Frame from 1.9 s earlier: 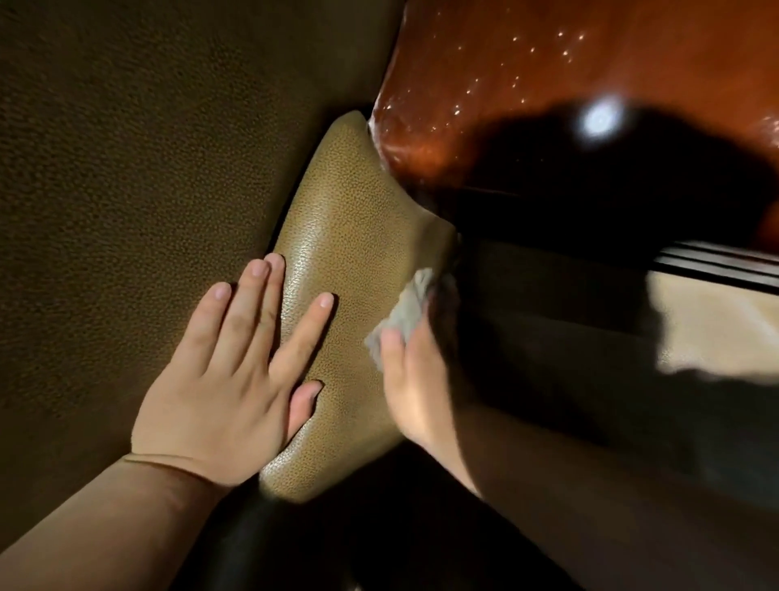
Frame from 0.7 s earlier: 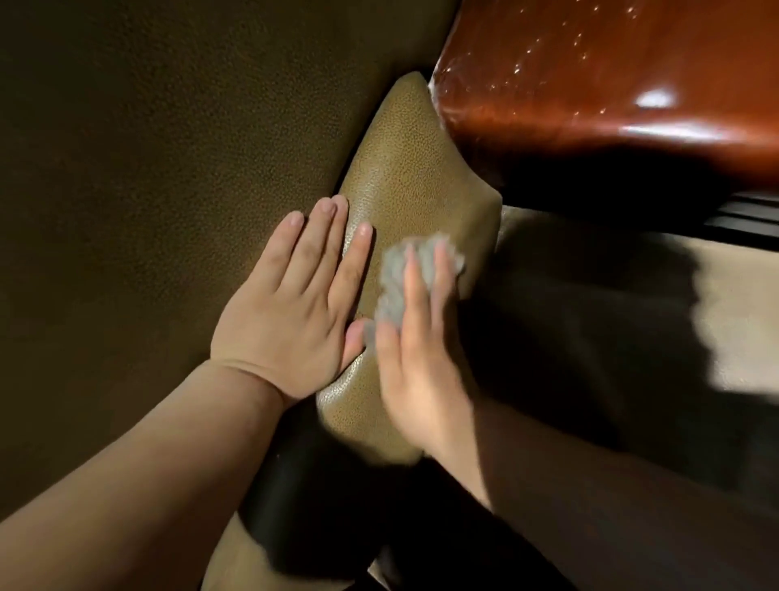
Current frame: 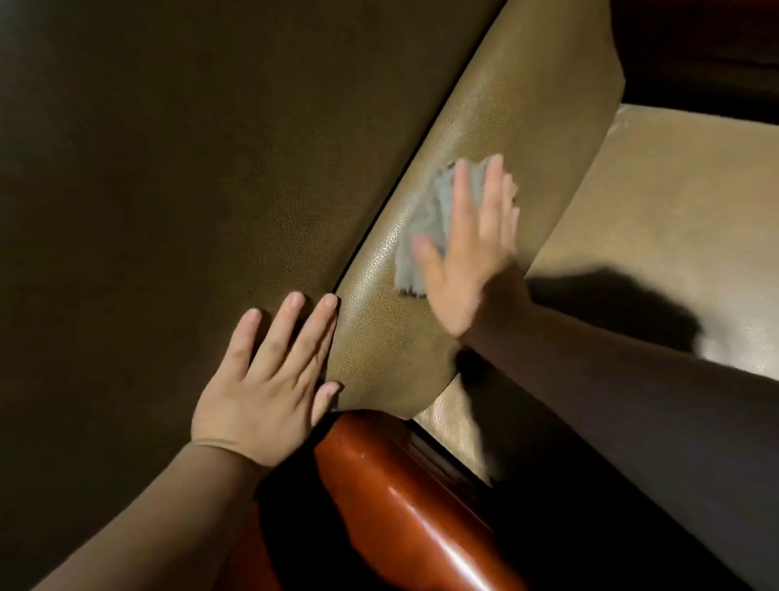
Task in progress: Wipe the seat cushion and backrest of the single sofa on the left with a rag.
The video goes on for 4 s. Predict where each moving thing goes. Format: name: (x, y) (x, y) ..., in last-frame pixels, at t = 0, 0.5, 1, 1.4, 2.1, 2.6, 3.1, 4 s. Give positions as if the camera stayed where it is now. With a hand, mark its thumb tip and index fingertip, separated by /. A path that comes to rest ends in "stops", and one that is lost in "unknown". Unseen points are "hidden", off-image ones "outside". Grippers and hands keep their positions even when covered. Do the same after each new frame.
small gray rag: (441, 225) (446, 288) (441, 334) (483, 300) (451, 277) (426, 340) (437, 229) outside
left hand: (332, 372)/(322, 303) (365, 376)/(327, 311) (368, 380)/(357, 321) (362, 379)/(354, 319) (361, 379)/(355, 319) (360, 379)/(354, 319) (359, 380)/(347, 317) outside
right hand: (420, 231)/(464, 164) (423, 301)/(468, 263) (421, 342)/(455, 308) (445, 310)/(511, 284) (412, 295)/(479, 246) (409, 330)/(465, 293) (424, 275)/(417, 230) outside

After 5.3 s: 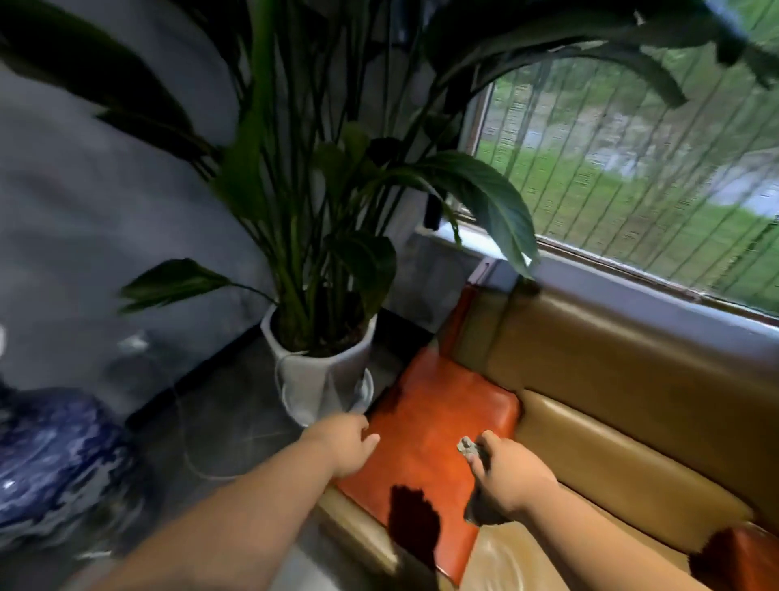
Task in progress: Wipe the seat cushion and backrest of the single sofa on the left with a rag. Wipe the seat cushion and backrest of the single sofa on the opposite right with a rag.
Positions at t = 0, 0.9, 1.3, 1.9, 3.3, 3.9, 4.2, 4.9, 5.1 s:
small gray rag: (469, 451) outside outside hidden hidden hidden hidden hidden hidden
left hand: (374, 436)/(362, 435) outside unknown
right hand: (465, 456)/(479, 458) outside unknown

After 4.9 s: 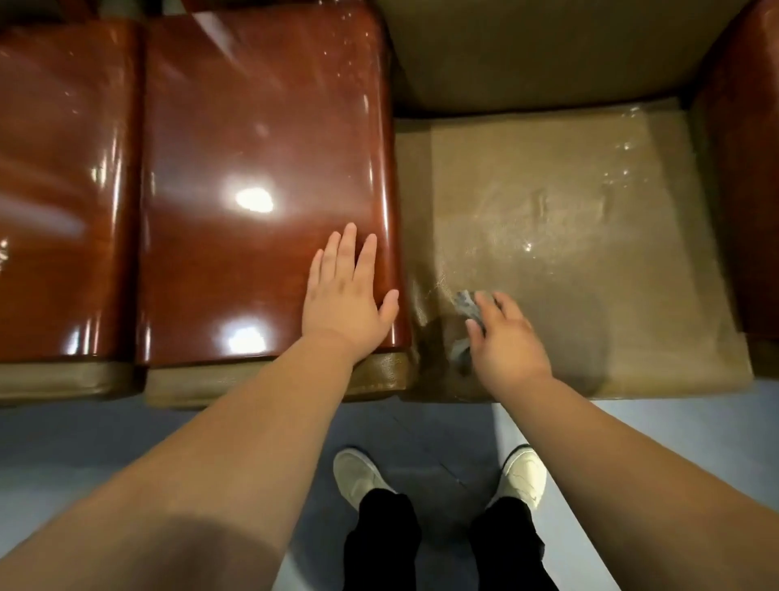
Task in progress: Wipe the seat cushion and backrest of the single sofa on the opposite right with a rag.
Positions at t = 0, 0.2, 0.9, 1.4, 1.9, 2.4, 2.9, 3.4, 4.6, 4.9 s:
small gray rag: (467, 314) (453, 325) (439, 288) (471, 278) (524, 282) (531, 286) (454, 273) (425, 287) (489, 191) (459, 194)
left hand: (392, 286)/(366, 232) (388, 292)/(368, 236) (386, 296)/(366, 238) (386, 297)/(366, 239) (387, 296)/(366, 239) (388, 296)/(365, 239) (387, 296)/(366, 239) (386, 296)/(366, 239) (386, 168)/(364, 124) (385, 167)/(365, 121)
right hand: (469, 321)/(477, 292) (437, 357)/(452, 309) (438, 322)/(428, 285) (456, 307)/(458, 268) (505, 310)/(509, 274) (497, 317)/(509, 282) (439, 318)/(432, 282) (422, 326)/(413, 300) (467, 209)/(469, 185) (463, 214)/(456, 187)

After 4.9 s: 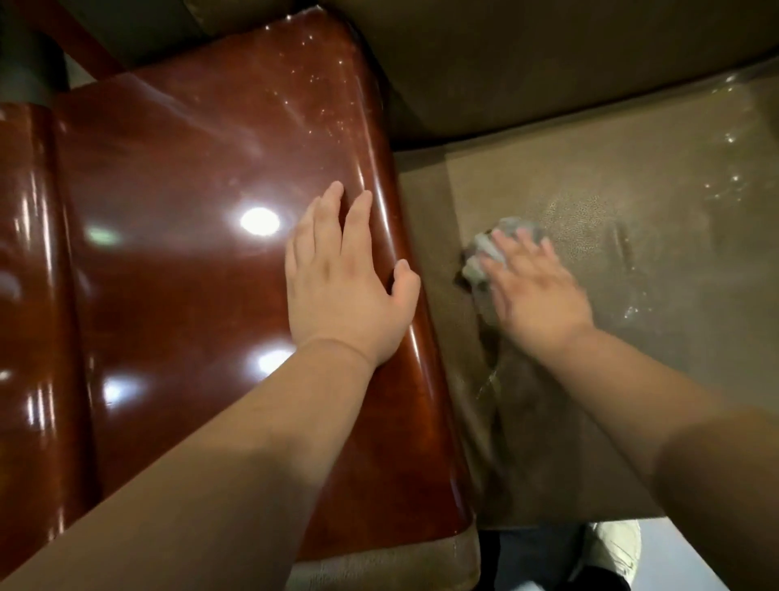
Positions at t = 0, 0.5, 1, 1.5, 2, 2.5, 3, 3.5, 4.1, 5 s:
small gray rag: (499, 249) (550, 173) (485, 148) (416, 164) (475, 190) (496, 257) (473, 322) (535, 380) (735, 362) outside
left hand: (398, 259)/(359, 195) (397, 265)/(359, 197) (396, 267)/(359, 198) (396, 268)/(357, 199) (398, 267)/(358, 199) (398, 266)/(359, 200) (395, 260)/(360, 195) (407, 264)/(386, 210) (579, 381)/(532, 326) (626, 358)/(593, 301)
right hand: (509, 275)/(494, 237) (512, 204)/(519, 178) (461, 182)/(460, 151) (421, 219)/(396, 176) (453, 243)/(443, 213) (481, 314)/(468, 282) (485, 377)/(466, 346) (565, 428)/(537, 395) (725, 401)/(716, 361) outside

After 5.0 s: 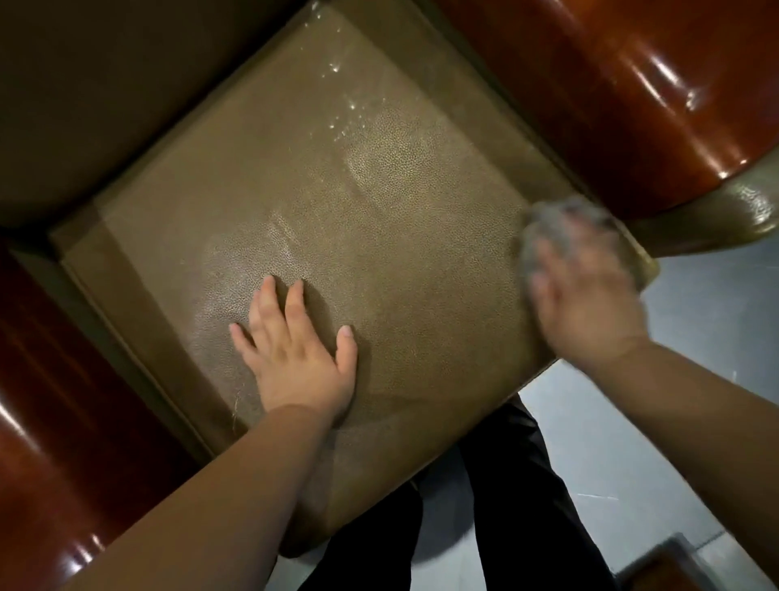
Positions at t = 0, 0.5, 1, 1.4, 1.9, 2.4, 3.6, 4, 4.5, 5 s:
small gray rag: (565, 238) (535, 172) (501, 163) (492, 126) (433, 96) (287, 156) outside outside (285, 45) (187, 131)
left hand: (341, 327)/(291, 288) (301, 304)/(240, 278) (269, 261)/(209, 238) (271, 262)/(212, 236) (262, 198)/(208, 174) (261, 203)/(209, 176) (269, 207)/(212, 184) (272, 208)/(214, 185) (267, 204)/(211, 181) (173, 266)/(123, 248)
right hand: (536, 269)/(533, 228) (508, 211)/(520, 168) (457, 218)/(473, 176) (454, 168)/(469, 133) (393, 151)/(410, 113) (301, 201)/(282, 175) (306, 44)/outside (300, 42)/outside (281, 104)/(277, 73) (191, 177)/(181, 149)

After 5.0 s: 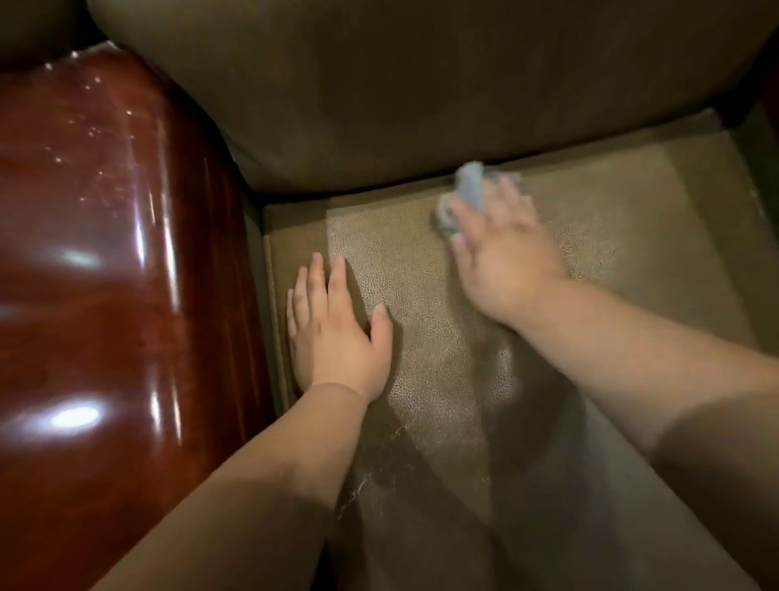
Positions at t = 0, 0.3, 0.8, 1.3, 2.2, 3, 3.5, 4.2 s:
small gray rag: (472, 195) (506, 177) (594, 249) (591, 303) (545, 520) hidden hidden hidden
left hand: (374, 305)/(333, 258) (380, 304)/(334, 257) (381, 306)/(335, 258) (385, 349)/(344, 297) outside/(322, 589) unknown
right hand: (451, 239)/(445, 202) (493, 204)/(499, 179) (542, 305)/(553, 263) (528, 363)/(542, 314) (572, 589)/(516, 498) unknown

